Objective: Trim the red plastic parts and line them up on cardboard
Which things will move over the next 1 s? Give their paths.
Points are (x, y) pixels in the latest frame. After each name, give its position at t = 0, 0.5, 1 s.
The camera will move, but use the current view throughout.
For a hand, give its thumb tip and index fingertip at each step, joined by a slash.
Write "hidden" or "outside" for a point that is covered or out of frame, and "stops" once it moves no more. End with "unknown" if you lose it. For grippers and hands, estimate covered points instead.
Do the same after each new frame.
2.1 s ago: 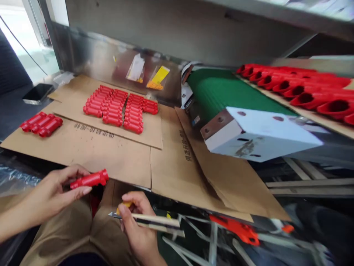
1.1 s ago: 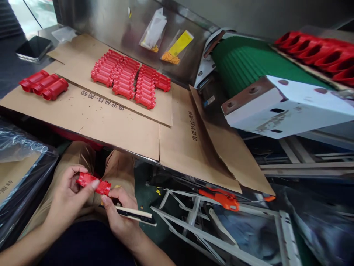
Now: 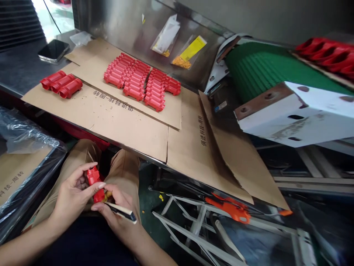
cream-handled utility knife: (119, 211) (115, 224) (120, 224)
left hand: (102, 180)/(96, 165) (98, 173)/(98, 166) (94, 177)/(98, 166)

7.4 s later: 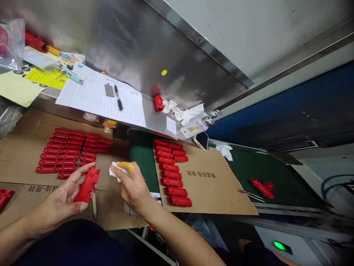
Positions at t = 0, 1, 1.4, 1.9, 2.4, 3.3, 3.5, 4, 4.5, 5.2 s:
red plastic tube part: (87, 186) (32, 230) (34, 259) outside outside outside outside outside outside outside
cream-handled utility knife: (95, 205) (95, 205) (91, 201) (82, 249) (69, 260) outside outside outside outside outside
white wiping cloth: (117, 171) (45, 159) stops
left hand: (86, 199)/(90, 164) (32, 221)/(33, 216) (33, 253)/(35, 232) outside/(32, 265) outside outside/(40, 244) outside/(35, 251) outside/(35, 254) unknown
right hand: (125, 174)/(112, 166) (45, 189)/(41, 181) (84, 201)/(91, 200) (67, 246)/(77, 239) (55, 260)/(59, 258) outside outside outside outside outside

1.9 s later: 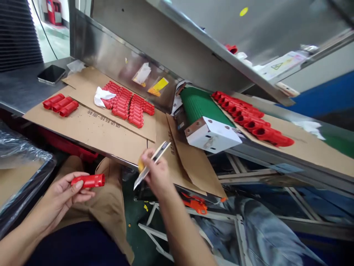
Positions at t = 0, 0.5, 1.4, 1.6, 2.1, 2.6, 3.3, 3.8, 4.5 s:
red plastic tube part: (88, 181) (99, 182) (94, 182) (90, 180) (90, 182) (90, 186) (90, 191) (89, 188) (88, 183)
cream-handled utility knife: (151, 166) (124, 185) (112, 221) (125, 221) (128, 215) (121, 221) (122, 220) (107, 236) (125, 218)
left hand: (85, 178)/(88, 173) (96, 174)/(89, 191) (98, 176)/(92, 164) (91, 175)/(89, 165) (91, 177)/(89, 167) unknown
right hand: (138, 154)/(141, 159) (112, 177)/(112, 183) (99, 201)/(97, 196) (106, 208)/(106, 197) (107, 205)/(105, 193) (97, 214)/(92, 203) (99, 214)/(93, 206) (99, 229)/(91, 219) (107, 201)/(105, 191)

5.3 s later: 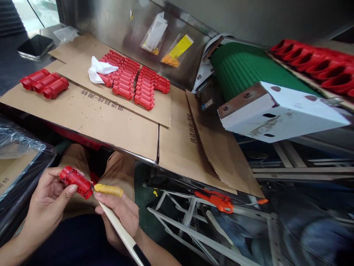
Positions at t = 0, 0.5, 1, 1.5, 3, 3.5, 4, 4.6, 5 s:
red plastic tube part: (76, 183) (75, 183) (79, 184) (80, 184) (81, 185) (83, 189) (83, 189) (84, 198) (78, 191)
cream-handled utility knife: (121, 231) (121, 231) (124, 237) (128, 229) (130, 242) (120, 227) (117, 230) (149, 208) (129, 200)
left hand: (77, 183)/(70, 174) (75, 182)/(69, 175) (76, 179)/(73, 170) (76, 183)/(72, 171) (79, 180)/(77, 174) (84, 190)/(81, 186) (85, 191)/(80, 187) (84, 187)/(83, 172) (85, 196)/(85, 178)
right hand: (99, 208)/(95, 197) (100, 210)/(96, 199) (101, 208)/(95, 201) (112, 238)/(102, 233) (109, 202)/(102, 197) (97, 206)/(92, 196) (97, 205)/(92, 195) (116, 184)/(111, 181) (100, 190)/(101, 190)

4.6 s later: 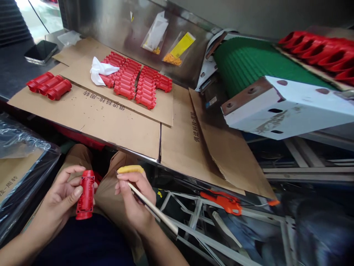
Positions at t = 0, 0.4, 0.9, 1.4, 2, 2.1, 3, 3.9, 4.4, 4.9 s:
red plastic tube part: (86, 195) (80, 188) (77, 184) (77, 187) (78, 185) (78, 188) (77, 189) (86, 180) (51, 197) (48, 201)
cream-handled utility knife: (149, 205) (130, 197) (129, 225) (130, 223) (134, 220) (129, 224) (123, 223) hidden hidden hidden
left hand: (86, 184)/(85, 170) (87, 192)/(87, 176) (85, 186)/(82, 176) (84, 189)/(79, 178) (86, 187)/(80, 176) (88, 189)/(79, 179) (88, 191)/(80, 182) (90, 195)/(90, 184) (53, 216)/(61, 197) (52, 204)/(51, 186)
right hand: (117, 181)/(112, 178) (101, 187)/(102, 188) (103, 201)/(98, 190) (104, 201)/(100, 193) (106, 209)/(101, 202) (106, 201)/(104, 188) (105, 201)/(100, 191) unknown

